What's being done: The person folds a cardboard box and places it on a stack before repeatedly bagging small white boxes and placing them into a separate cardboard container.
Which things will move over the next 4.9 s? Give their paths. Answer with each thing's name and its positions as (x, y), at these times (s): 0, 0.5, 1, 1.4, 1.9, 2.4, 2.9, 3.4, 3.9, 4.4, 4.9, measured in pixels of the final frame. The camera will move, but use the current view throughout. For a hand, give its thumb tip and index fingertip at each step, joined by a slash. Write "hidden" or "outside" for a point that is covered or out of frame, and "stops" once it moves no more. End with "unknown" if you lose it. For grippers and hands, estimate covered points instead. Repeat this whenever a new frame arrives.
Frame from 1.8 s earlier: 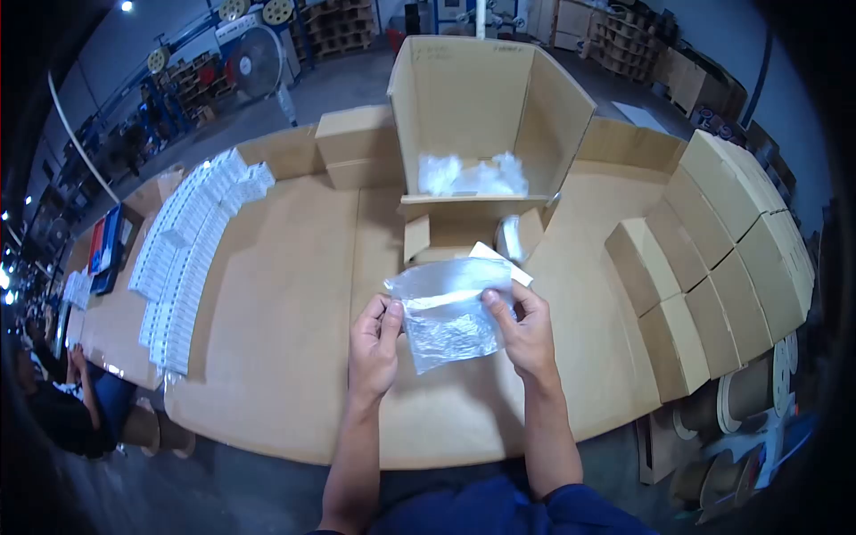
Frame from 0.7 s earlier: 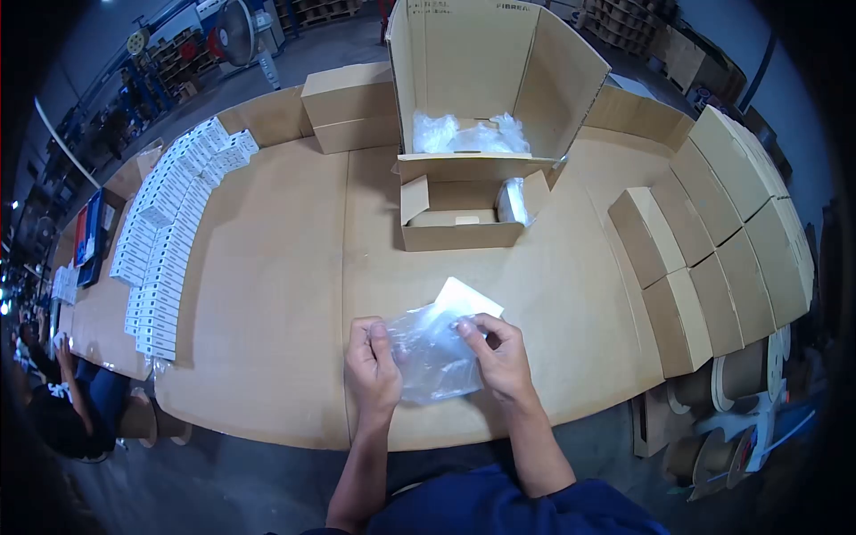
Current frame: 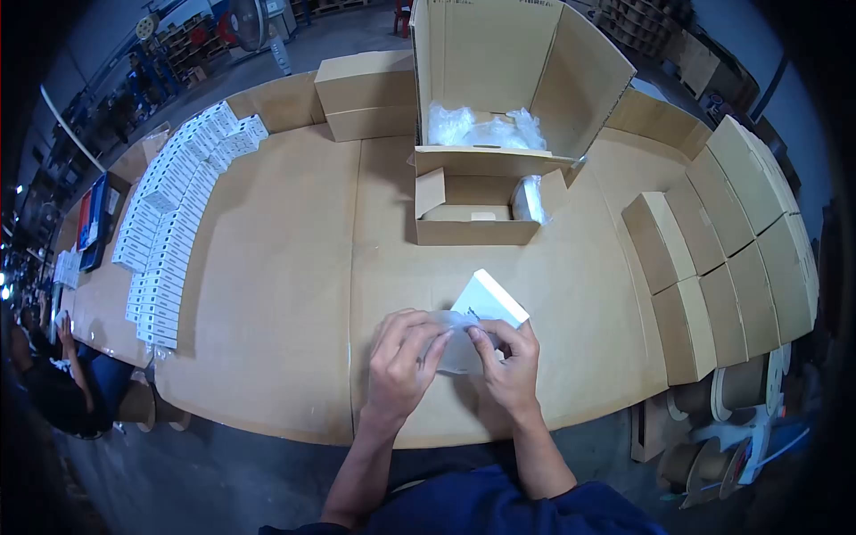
small white box: (487, 306) (482, 330) (501, 311) (524, 293) (457, 297) (474, 315) (457, 318) (429, 314) (444, 333) (463, 329) (449, 331)
clear plastic bag: (453, 342) (443, 363) (440, 323) (443, 343) (450, 356) (451, 361) (451, 353) (432, 351) (443, 333) stops
left hand: (442, 336)/(439, 327) (430, 318)/(425, 317) (450, 352)/(431, 317) (453, 366)/(436, 339) (457, 377)/(444, 347) (455, 372)/(442, 344) (452, 368)/(437, 335) (395, 331)/(410, 318) (397, 333)/(416, 309) (433, 340)/(428, 307) (414, 325)/(428, 321)
right hand: (470, 331)/(473, 325) (468, 358)/(473, 349) (478, 339)/(483, 334) (538, 312)/(537, 282) (483, 308)/(512, 282) (499, 311)/(519, 284) (471, 299)/(483, 285) (476, 323)/(473, 310) (482, 321)/(481, 314) (463, 342)/(468, 308) (495, 311)/(491, 309)

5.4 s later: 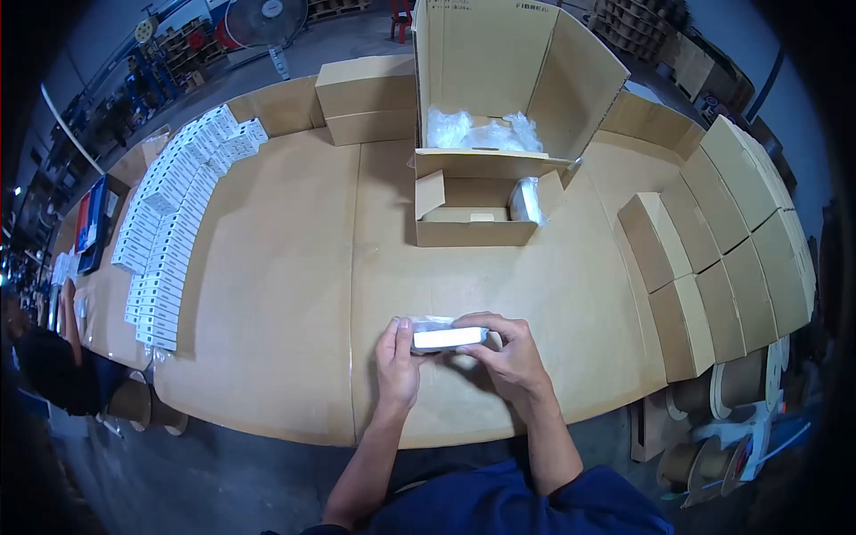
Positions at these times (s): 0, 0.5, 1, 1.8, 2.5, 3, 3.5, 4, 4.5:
small white box: (448, 338) (456, 338) (476, 301) (517, 197) (529, 202) (511, 203) stops
clear plastic bag: (445, 336) (455, 339) (472, 302) (516, 199) (529, 203) (511, 204) stops
left hand: (402, 321)/(421, 319) (442, 348)/(445, 330) (441, 320)/(431, 276) (425, 265)/(425, 220) (396, 278)/(380, 226) (242, 271)/(233, 244) (248, 191)/(245, 178) (175, 185)/(170, 171) (152, 213)/(149, 194)
right hand: (459, 350)/(455, 327) (469, 351)/(467, 324) (499, 312)/(495, 302) (519, 203)/(527, 194) (519, 214)/(521, 208) (449, 186)/(449, 161) (276, 166)/(268, 149) (215, 178)/(199, 163) (177, 182)/(162, 180)

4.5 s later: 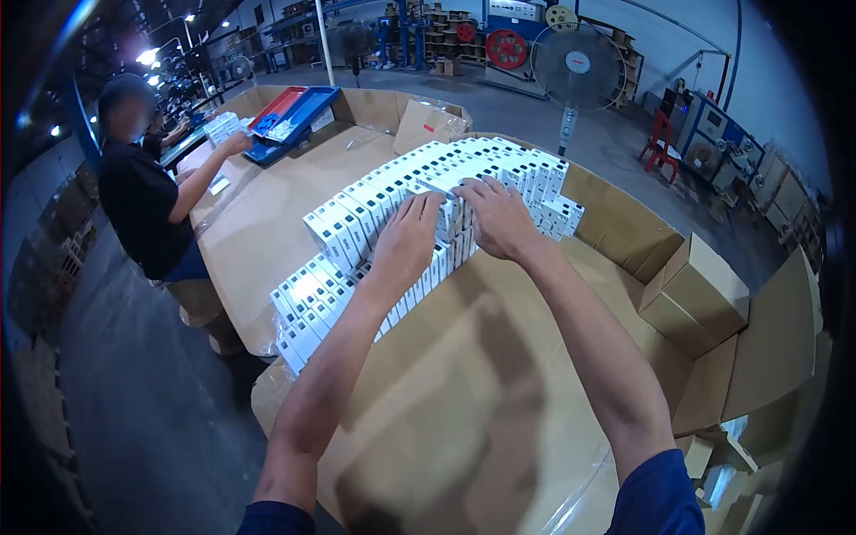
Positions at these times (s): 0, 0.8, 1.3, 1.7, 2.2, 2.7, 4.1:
small white box: (436, 209) (571, 330) (763, 463) hidden (785, 439) hidden (727, 531)
clear plastic bag: hidden hidden hidden hidden (707, 406) (783, 412) outside
left hand: (425, 226)/(440, 201) (533, 361)/(554, 351) (731, 476)/(745, 473) (750, 374)/(747, 372) (711, 417)/(710, 407) (792, 400)/(793, 380) outside
right hand: (482, 217)/(458, 191) (608, 389)/(596, 338) (755, 481)/(754, 472) unknown

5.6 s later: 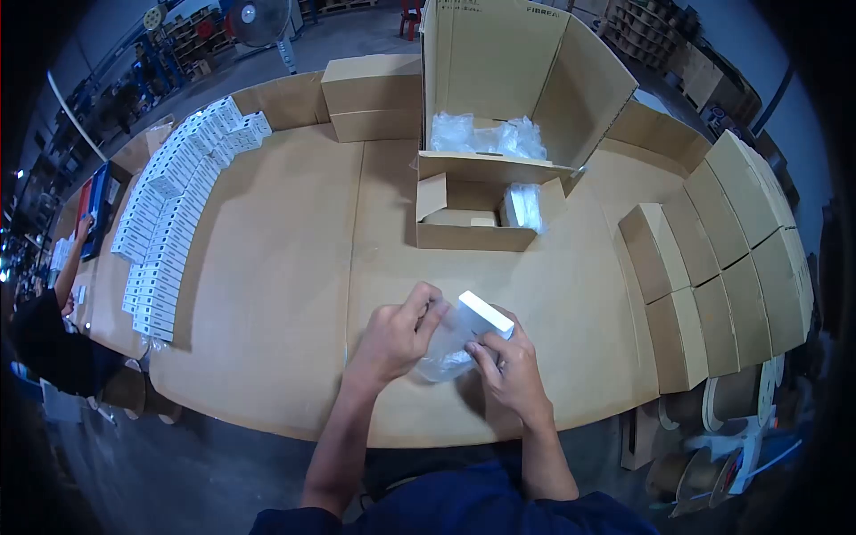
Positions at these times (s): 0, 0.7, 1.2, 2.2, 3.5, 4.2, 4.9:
small white box: (480, 324) (499, 316) (500, 321) (486, 299) (446, 268) (462, 298) (437, 308)
clear plastic bag: (447, 345) (444, 321) (456, 330) (448, 346) (441, 336) (446, 342) (432, 341)
left hand: (444, 307)/(435, 300) (462, 350)/(436, 303) (464, 361)/(446, 323) (453, 371)/(433, 332) (445, 370)/(429, 337) (449, 369)/(432, 334) (400, 328)/(414, 313)
right hand: (470, 349)/(472, 341) (473, 347)/(482, 343) (485, 351)/(489, 336) (499, 312)/(504, 275) (483, 268)/(498, 252) (481, 283)/(496, 271) (468, 324)/(468, 317)

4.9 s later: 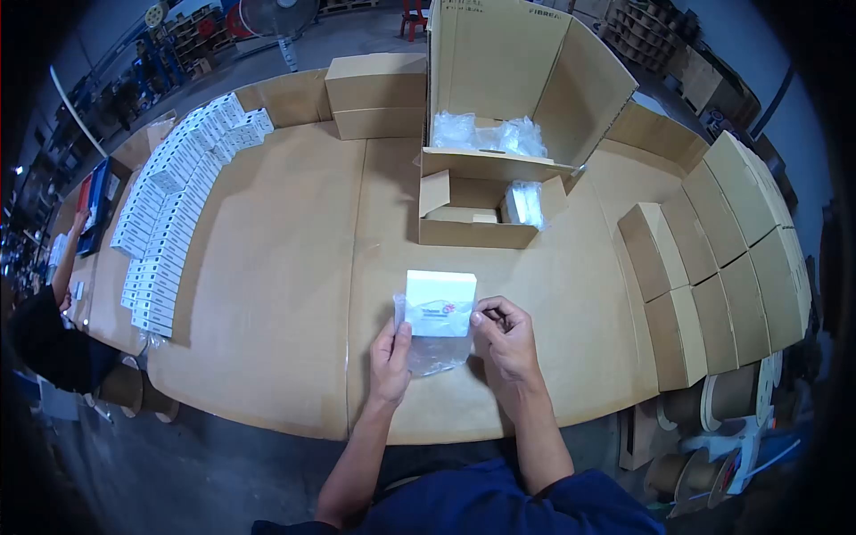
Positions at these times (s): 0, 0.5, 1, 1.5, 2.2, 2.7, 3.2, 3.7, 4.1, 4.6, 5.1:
small white box: (440, 302) (444, 322) (445, 324) (440, 319) (453, 329) (467, 305) (512, 191) (514, 204) stops
clear plastic bag: (435, 336) (442, 320) (442, 321) (436, 316) (452, 330) (462, 306) (513, 192) (514, 205) stops
left hand: (403, 323)/(417, 308) (403, 324)/(414, 303) (427, 321)/(432, 305) (409, 307)/(426, 310) (436, 339)/(439, 315) (443, 320)/(441, 281) (425, 262)/(426, 214) (422, 270)/(425, 217) (351, 285)/(333, 234) (165, 243)/(152, 225) (164, 203)/(153, 186)
right hand: (471, 318)/(471, 312) (473, 323)/(477, 293) (454, 334)/(451, 313) (464, 335)/(459, 320) (467, 340)/(463, 315) (490, 318)/(482, 304) (518, 212)/(526, 204) (510, 213)/(514, 213) (504, 214)/(502, 192) (225, 209)/(210, 192) (184, 169)/(168, 158)

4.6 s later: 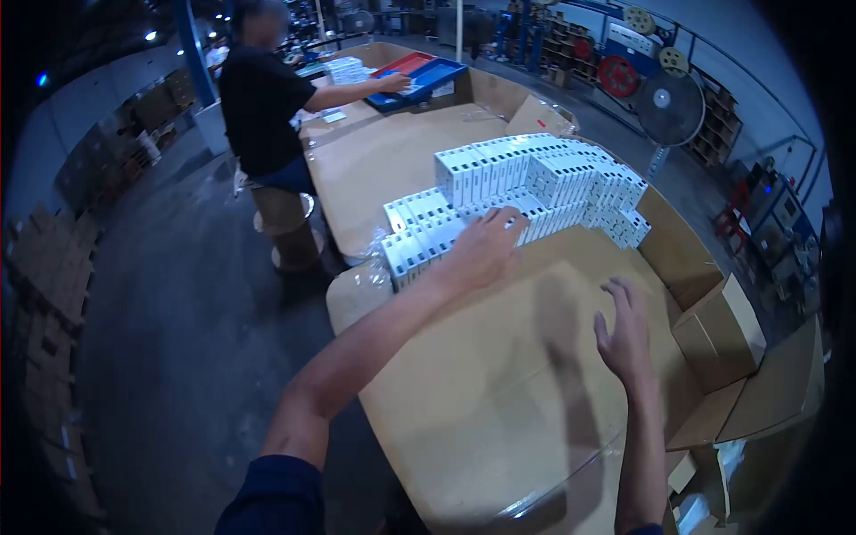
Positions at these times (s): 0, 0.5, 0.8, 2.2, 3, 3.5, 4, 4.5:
small white box: hidden (543, 178) (548, 177) hidden hidden outside outside outside
clear plastic bag: hidden hidden hidden (729, 467) hidden outside outside outside
left hand: (516, 256)/(523, 224) (536, 208)/(544, 182) (539, 189)/(551, 175) (737, 472)/(734, 464) unknown
right hand: (601, 317)/(607, 287) (578, 205)/(573, 174) (578, 201)/(567, 178) unknown

